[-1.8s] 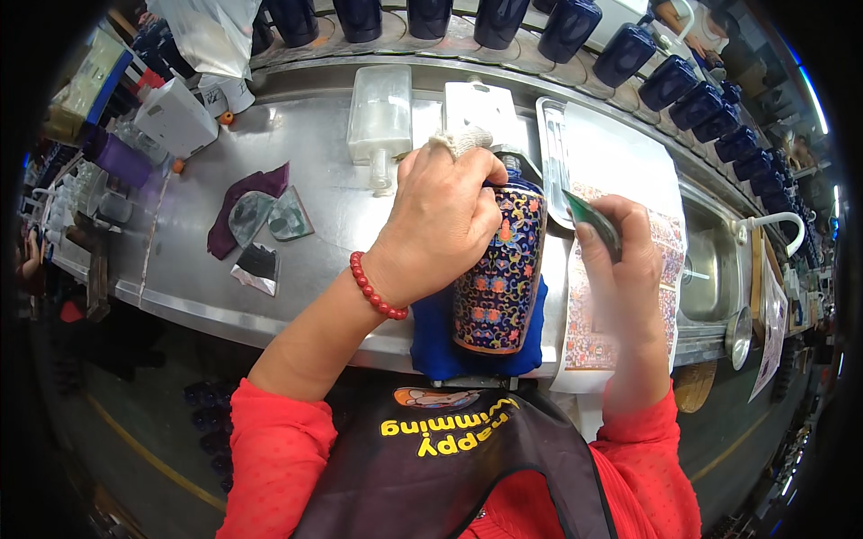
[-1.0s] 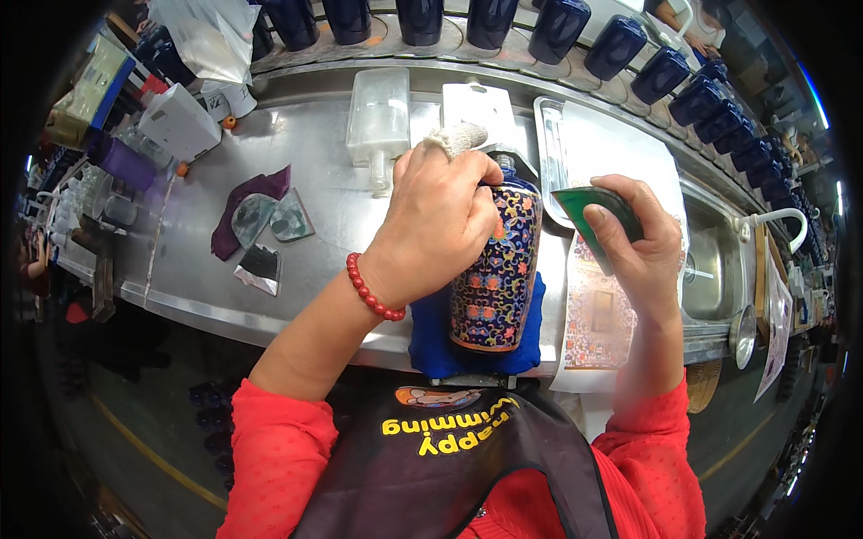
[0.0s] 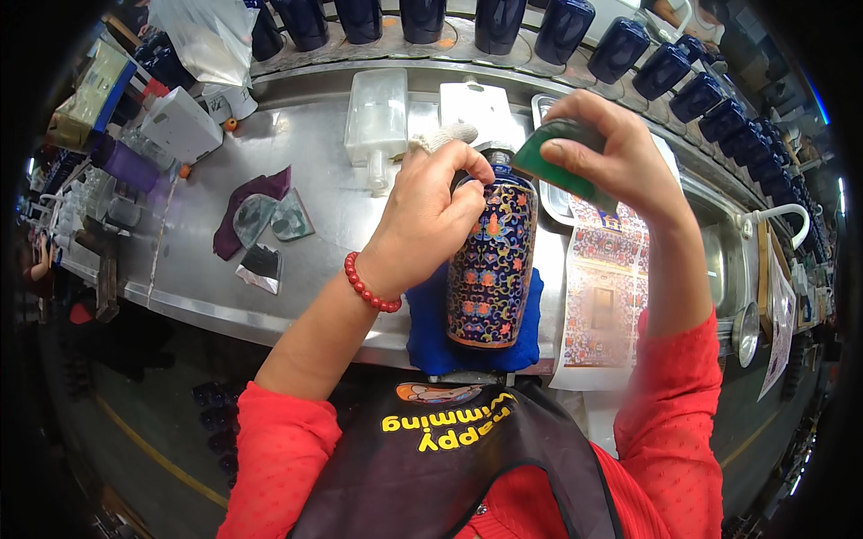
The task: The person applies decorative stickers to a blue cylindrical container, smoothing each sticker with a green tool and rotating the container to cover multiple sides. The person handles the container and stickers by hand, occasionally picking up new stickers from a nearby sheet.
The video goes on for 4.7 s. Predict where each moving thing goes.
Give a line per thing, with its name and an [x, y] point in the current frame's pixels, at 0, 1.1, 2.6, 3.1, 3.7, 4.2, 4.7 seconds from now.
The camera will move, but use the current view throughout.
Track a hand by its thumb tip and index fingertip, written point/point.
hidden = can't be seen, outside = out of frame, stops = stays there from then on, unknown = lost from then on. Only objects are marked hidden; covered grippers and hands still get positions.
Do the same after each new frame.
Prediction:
green scraper: [560, 159] [542, 160] [547, 188] [574, 187] hidden hidden hidden
left hand: [474, 186]/[482, 178] [471, 205]/[485, 189] [441, 209]/[470, 190] [511, 242]/[495, 183] [498, 246]/[480, 183] [498, 253]/[474, 185] [508, 282]/[479, 186]
right hand: [543, 153]/[546, 123] [523, 171]/[517, 144] [532, 173]/[536, 159] [567, 169]/[571, 155] [553, 237]/[515, 190] unknown

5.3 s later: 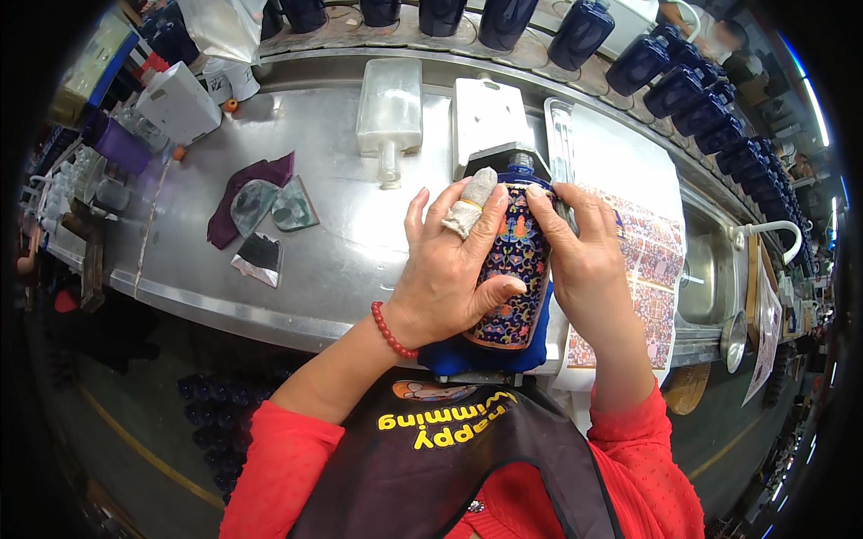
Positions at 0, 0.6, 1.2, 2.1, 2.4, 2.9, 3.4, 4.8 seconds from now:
left hand: [526, 292]/[497, 191] [523, 294]/[503, 192] [519, 307]/[497, 193] [514, 336]/[491, 230] [516, 335]/[495, 229] [516, 334]/[494, 226] [517, 338]/[494, 225] [531, 356]/[519, 263]
right hand: [558, 242]/[533, 192] [556, 246]/[525, 194] [563, 249]/[537, 193] [552, 275]/[523, 232] [552, 274]/[522, 231] [552, 275]/[521, 238] [552, 281]/[518, 248] [554, 240]/[549, 201]

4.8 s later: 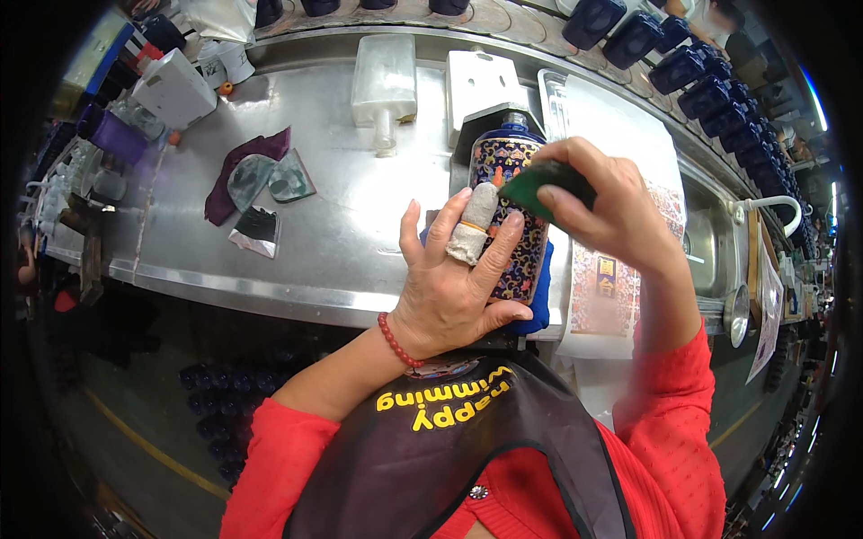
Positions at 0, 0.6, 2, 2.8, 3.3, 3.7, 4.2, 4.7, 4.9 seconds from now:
green scraper: [542, 189] [524, 210] [502, 311] [547, 298] [563, 302] [542, 297] [539, 295] [554, 285] [553, 285]
left hand: [534, 315]/[517, 219] [505, 315]/[466, 224] [504, 309]/[469, 216] [492, 310]/[463, 236] [498, 288]/[459, 211] [491, 290]/[455, 212] [481, 299]/[449, 226] [463, 328]/[490, 296] [474, 332]/[505, 304]
right hand: [552, 194]/[545, 155] [525, 205]/[507, 177] [526, 309]/[509, 297] [546, 326]/[540, 309] [555, 313]/[559, 294] [549, 299]/[554, 288] [542, 309]/[541, 296] [551, 277]/[553, 266] [549, 277]/[552, 265]

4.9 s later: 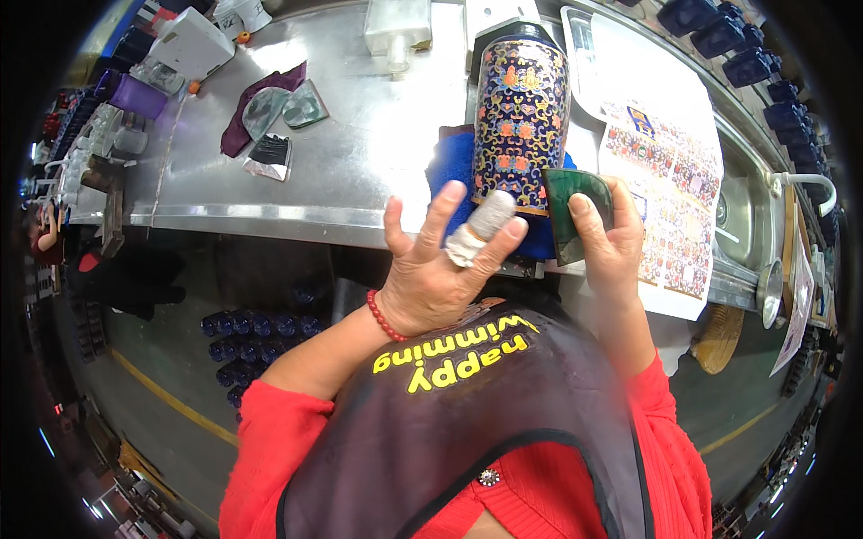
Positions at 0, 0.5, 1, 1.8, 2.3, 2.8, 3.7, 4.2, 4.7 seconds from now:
green scraper: [576, 209] [575, 210] [577, 218] [559, 223] [545, 216] [566, 222] [576, 209] [547, 118] [587, 214]
left hand: [488, 256]/[520, 222] [471, 251]/[486, 208] [504, 211]/[517, 132] [512, 217]/[500, 127] [515, 216]/[522, 133] [516, 216]/[516, 124] [520, 224]/[508, 124] [514, 120]/[510, 46] [522, 24]/[531, 43]
right hand: [571, 198]/[575, 188] [569, 200]/[573, 190] [568, 204]/[579, 187] [562, 211]/[574, 182] [548, 213]/[559, 178] [561, 208]/[571, 180] [572, 200]/[588, 168] [568, 134]/[564, 110] [586, 205]/[588, 194]

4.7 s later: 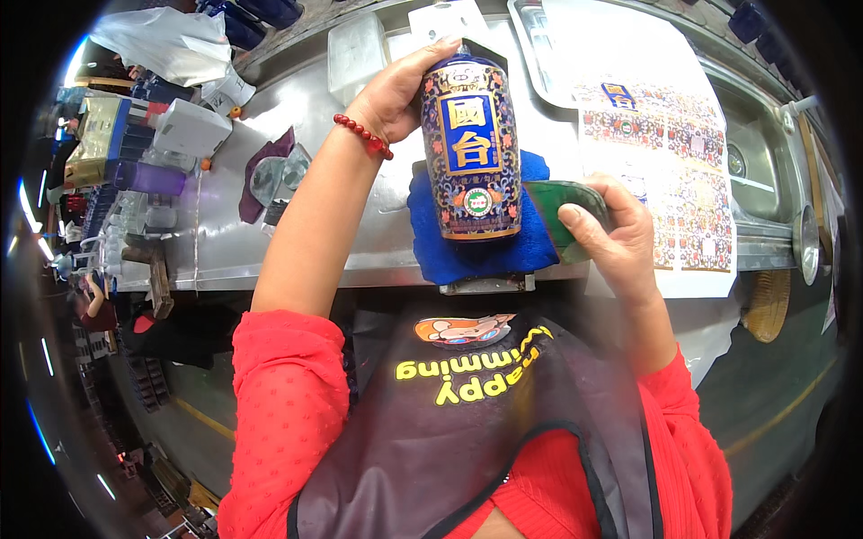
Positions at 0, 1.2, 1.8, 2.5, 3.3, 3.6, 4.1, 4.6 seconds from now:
blue bottle with ornate decals: [472, 146] [446, 192] [434, 185] [433, 191] [441, 242] [442, 245] [444, 233] [442, 241]
green scraper: [565, 216] [495, 199] [541, 189] [546, 215] [523, 170] [538, 178] [488, 122] [513, 152]
left hand: [451, 42]/[473, 55] [389, 71]/[420, 75] [339, 89]/[380, 89] [339, 104]/[381, 99] [366, 196]/[377, 160] [359, 196]/[371, 159] [367, 159]/[391, 130] [378, 177]/[390, 146]
right hand: [561, 207]/[563, 194] [489, 199]/[500, 166] [539, 175]/[541, 169] [535, 210]/[539, 193] [516, 161]/[514, 137] [517, 197]/[520, 160] [505, 161]/[482, 131] [508, 183]/[494, 145]

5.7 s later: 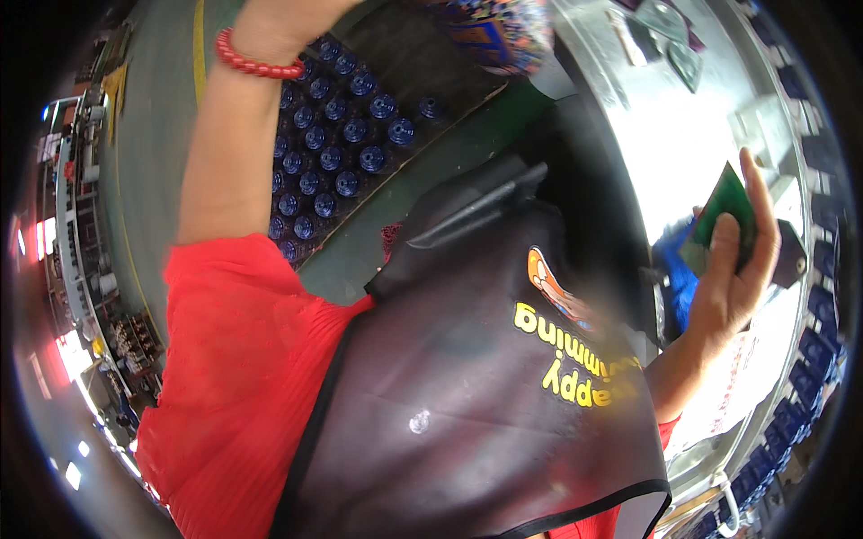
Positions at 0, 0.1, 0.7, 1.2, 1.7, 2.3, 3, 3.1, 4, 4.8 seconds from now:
blue bottle with ornate decals: [496, 30] [424, 16] hidden hidden hidden hidden hidden hidden hidden hidden
green scraper: [720, 218] [710, 187] hidden hidden hidden hidden [732, 312] [736, 318] hidden hidden
plain blue bottle: hidden hidden hidden hidden hidden [839, 290] [735, 267] [743, 269] [745, 288] [740, 267]
left hand: outside outside [417, 81]/[404, 78] [399, 95]/[388, 89] [396, 70]/[396, 59] [779, 237]/[809, 155] [785, 262]/[771, 276] [794, 252]/[777, 274] [783, 260]/[767, 278] [771, 255]/[765, 218]
right hand: [732, 213]/[747, 175] [707, 179]/[698, 132] [665, 182]/[650, 122] [719, 156]/[732, 107] unknown

